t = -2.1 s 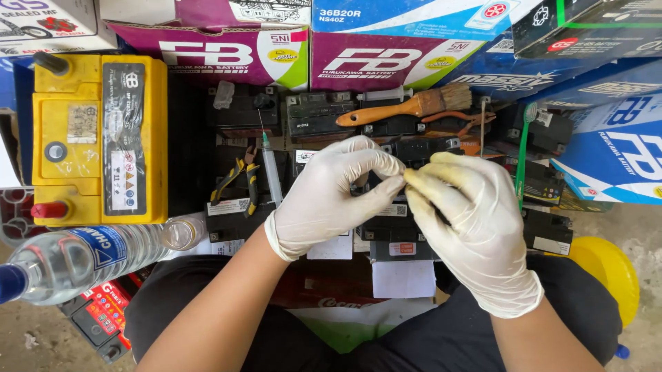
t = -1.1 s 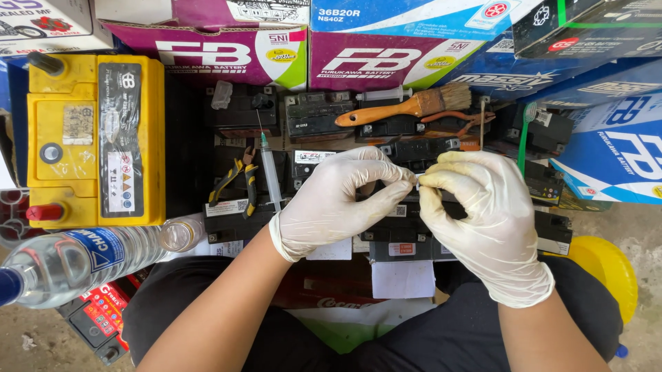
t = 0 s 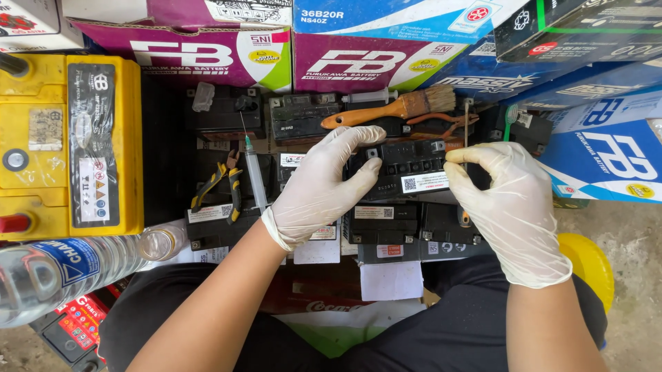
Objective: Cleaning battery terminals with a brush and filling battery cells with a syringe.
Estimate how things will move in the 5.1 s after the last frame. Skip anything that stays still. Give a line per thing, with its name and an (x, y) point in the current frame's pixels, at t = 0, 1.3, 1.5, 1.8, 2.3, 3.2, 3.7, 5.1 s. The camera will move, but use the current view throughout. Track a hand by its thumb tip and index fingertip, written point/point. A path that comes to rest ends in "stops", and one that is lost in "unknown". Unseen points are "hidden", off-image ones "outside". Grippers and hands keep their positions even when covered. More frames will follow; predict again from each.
black battery cell cover strip: hidden hidden hidden hidden hidden (407, 154) (420, 161) (406, 169)
left hand: (375, 162)/(382, 137) (377, 161)/(383, 140) (360, 146)/(365, 117) (313, 144)/(317, 124) (306, 176)/(316, 159) (375, 164)/(401, 141) (396, 178)/(402, 148) (377, 168)/(382, 138)
right hand: (453, 166)/(453, 157) (465, 181)/(446, 163) (465, 182)/(446, 161) (468, 184)/(445, 159) (467, 185)/(444, 160) (447, 178)/(436, 132) (456, 169)/(446, 141) (439, 163)/(442, 124)

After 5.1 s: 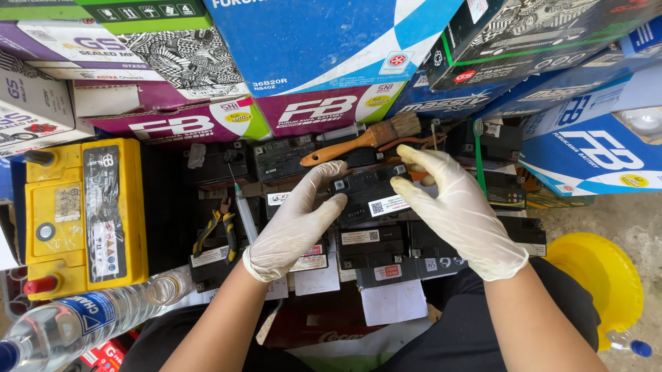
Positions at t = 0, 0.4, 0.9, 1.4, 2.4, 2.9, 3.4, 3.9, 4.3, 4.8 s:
left hand: (342, 197)/(348, 169) (343, 198)/(351, 169) (343, 197)/(345, 160) (337, 193)/(344, 157) (357, 185)/(353, 165) (356, 184)/(357, 164) (345, 183)/(353, 163) (339, 195)/(350, 157) (339, 194)/(348, 161) (336, 200)/(350, 159)
right hand: (397, 185)/(396, 150) (382, 179)/(385, 152) (413, 189)/(401, 156) (413, 193)/(400, 151) (372, 185)/(380, 142) (380, 170)/(377, 142) (375, 178)/(385, 144) (414, 174)/(401, 146) (408, 190)/(402, 152) (411, 198)/(403, 152)

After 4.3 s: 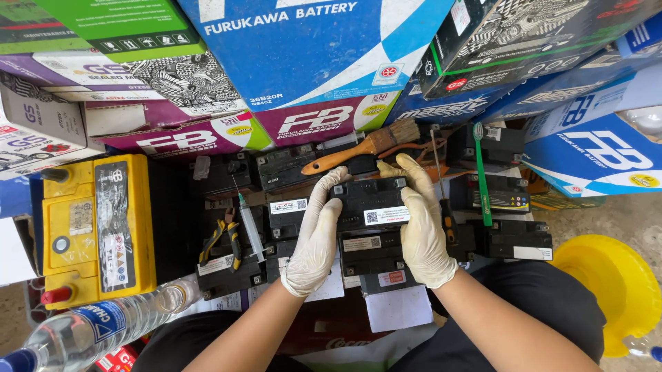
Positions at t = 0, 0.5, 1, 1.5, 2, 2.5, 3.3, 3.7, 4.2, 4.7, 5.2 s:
green toothbrush: (482, 175) (482, 175) (482, 175) (482, 175) (482, 175) (481, 163) (429, 204) (426, 210) (436, 203) (424, 190) (409, 188)
left hand: (335, 202)/(345, 169) (333, 207)/(347, 166) (330, 203)/(346, 171) (313, 187)/(318, 160) (291, 180)/(293, 158) (338, 195)/(342, 171) (341, 198)/(354, 177) stops
right hand: (403, 196)/(397, 158) (407, 204)/(398, 159) (408, 183)/(402, 156) (447, 161)/(446, 137) (510, 173)/(518, 166) (481, 175)/(485, 171) (443, 225)/(433, 196) (446, 232)/(430, 204) (460, 227)/(440, 197) (453, 216)/(429, 183) (426, 205)/(410, 181)

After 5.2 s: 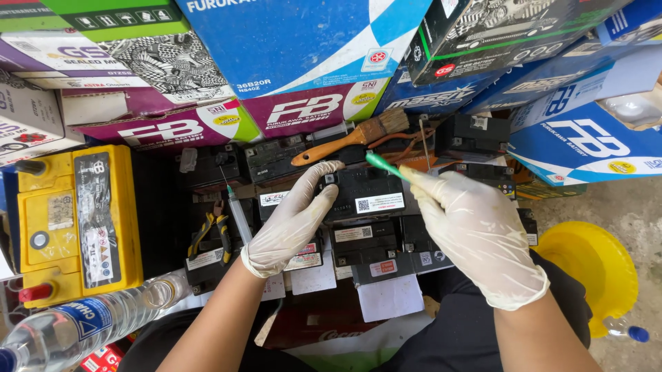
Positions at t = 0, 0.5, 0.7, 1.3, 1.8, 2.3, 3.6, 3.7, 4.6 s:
black motorcycle battery with white QR label: (365, 191) (362, 191) (361, 191) (364, 190) (363, 191) (368, 193) (368, 193) (368, 193) (418, 192)
green toothbrush: (401, 176) (380, 173) (366, 182) (385, 175) (370, 185) (501, 145) (490, 143) stops
screwdriver with black and orange handle: (428, 165) (428, 165) (428, 165) (428, 165) (428, 165) (428, 165) (496, 169) (504, 169) (642, 114)
left hand: (332, 187)/(343, 168) (334, 187)/(344, 161) (333, 188)/(345, 163) (334, 188)/(342, 161) (335, 189)/(343, 161) (341, 195)/(337, 159) (380, 241)/(369, 165) (386, 244)/(386, 159) (431, 222)/(460, 145)
right hand: (418, 193)/(403, 170) (399, 192)/(381, 167) (388, 202)/(371, 174) (404, 192)/(390, 167) (391, 204)/(374, 178) (512, 159)/(505, 146) (456, 180)/(453, 160) (457, 178)/(452, 159) (498, 152)/(487, 132)

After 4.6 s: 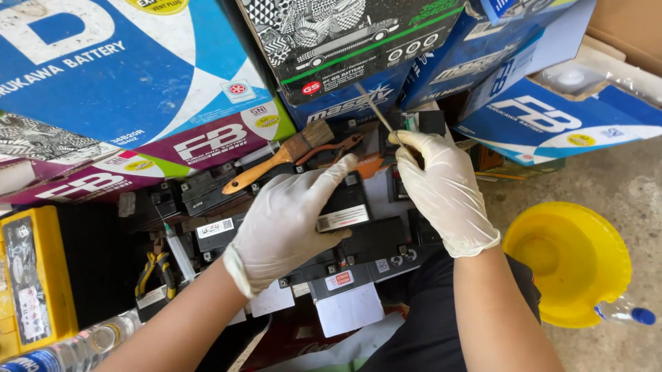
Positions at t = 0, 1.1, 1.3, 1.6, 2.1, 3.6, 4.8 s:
black motorcycle battery with white QR label: (339, 205) (364, 194) (364, 195) (363, 193) (353, 199) stops
screwdriver with black and orange handle: (395, 136) (419, 123) (416, 124) (411, 127) (370, 153) (202, 225) (132, 248)
paintbrush with orange wooden handle: (279, 158) (279, 158) (279, 158) (279, 158) (279, 158) (240, 178) (225, 185)
left hand: (348, 236)/(351, 157) (361, 219)/(376, 154) (360, 219)/(377, 158) (361, 218)/(378, 158) (353, 196)/(348, 161) (216, 202)/(212, 184) (275, 241)/(269, 209)
right hand: (404, 154)/(392, 134) (405, 142)/(398, 133) (406, 148)/(397, 139) (404, 150)/(395, 142) (394, 161)/(388, 155) (336, 189)/(337, 183) (258, 218)/(263, 204)

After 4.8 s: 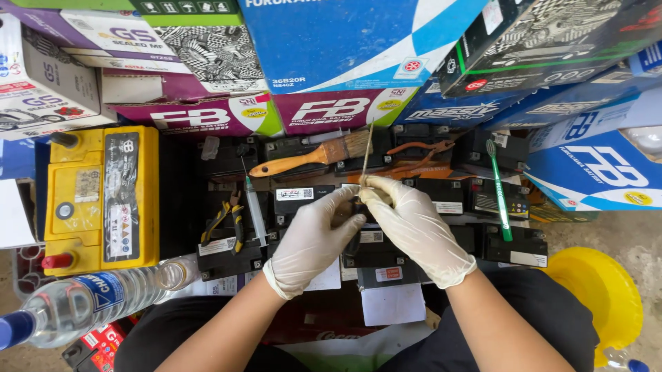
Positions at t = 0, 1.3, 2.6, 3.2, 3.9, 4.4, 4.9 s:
screwdriver with black and orange handle: (362, 186) (301, 171) (298, 184) (299, 185) (299, 186) (296, 183) (297, 172)
rusty pliers with orange handles: (422, 152) (401, 157) (319, 205) stops
black motorcycle battery with exposed cell caps: (422, 137) (422, 137) (422, 137) (425, 143) (424, 148) (425, 150) (377, 206)
left hand: (365, 220)/(359, 189) (315, 221)/(302, 175) (297, 213)/(288, 168) (303, 198)/(291, 162) (303, 197)/(293, 162) (313, 183)/(306, 145) (353, 241)/(345, 165)
right hand: (365, 194)/(360, 183) (387, 177)/(395, 140) (408, 166)/(404, 138) (415, 168)/(427, 125) (410, 171)/(415, 131) (412, 183)/(424, 130) (365, 232)/(366, 180)

